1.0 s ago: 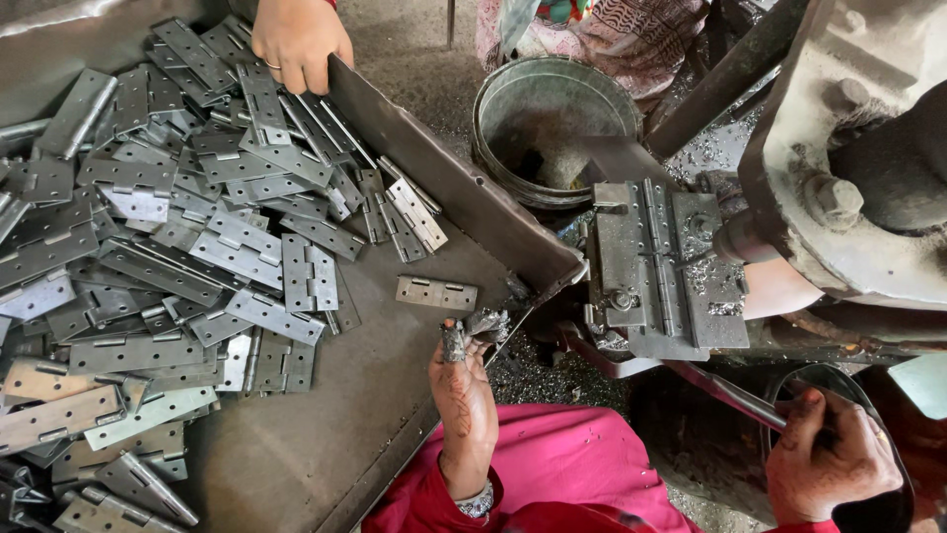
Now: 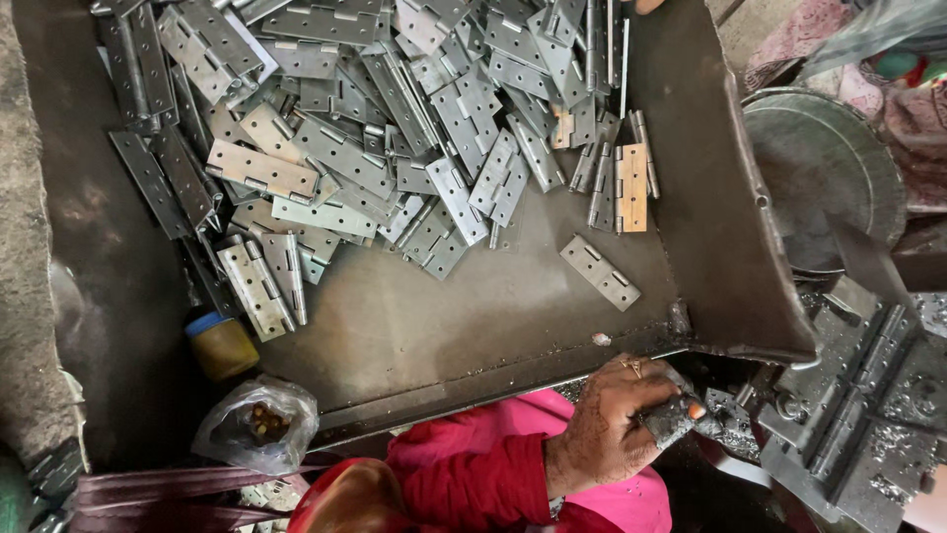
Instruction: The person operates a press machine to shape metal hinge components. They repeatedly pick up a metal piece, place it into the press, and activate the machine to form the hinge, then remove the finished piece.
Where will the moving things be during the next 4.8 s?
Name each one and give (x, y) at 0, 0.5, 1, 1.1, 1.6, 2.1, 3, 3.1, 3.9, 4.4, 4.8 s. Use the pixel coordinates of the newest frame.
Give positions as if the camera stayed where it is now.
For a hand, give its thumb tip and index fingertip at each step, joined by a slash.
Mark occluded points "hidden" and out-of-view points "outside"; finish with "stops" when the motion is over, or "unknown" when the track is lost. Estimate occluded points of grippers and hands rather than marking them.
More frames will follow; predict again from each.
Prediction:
left hand: (696, 417)/(685, 405) (695, 407)/(676, 406) (699, 390)/(691, 390) (708, 393)/(705, 392) (766, 426)/(774, 398) (732, 445)/(745, 401) (650, 524)/(657, 478) (627, 508)/(608, 464) (646, 504)/(669, 466) outside outside

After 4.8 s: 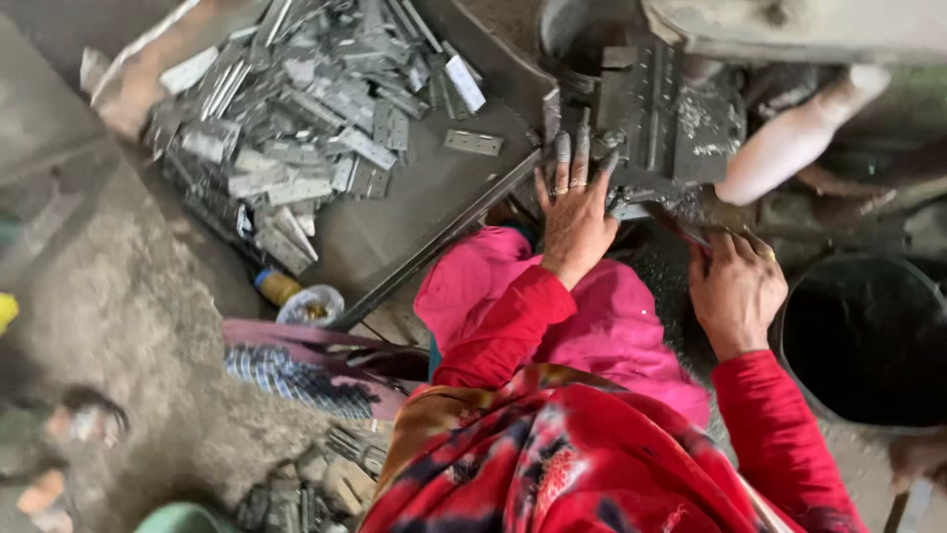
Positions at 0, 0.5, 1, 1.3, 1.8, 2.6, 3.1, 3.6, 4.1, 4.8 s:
bent metal press lever handle: (676, 228) (617, 222) (604, 258) (605, 272) (600, 274) (624, 233) (633, 233) (599, 276) (602, 275) (601, 251)
left hand: (615, 206)/(612, 149) (619, 156)/(593, 128) (627, 160)/(597, 113) (635, 157)/(601, 107) (639, 141)/(604, 89) (642, 136)/(638, 114) (618, 191)/(607, 172) (596, 161)/(588, 139) (598, 143)/(591, 121) (632, 156)/(586, 113)
right hand: (693, 246)/(711, 236) (626, 246)/(649, 242) (604, 268)/(620, 277) (602, 282)/(617, 283) (603, 290)/(614, 293) (643, 235)/(653, 241) (649, 233)/(666, 238) (596, 292)/(616, 296) (592, 287)/(612, 285) (602, 272)/(628, 274)

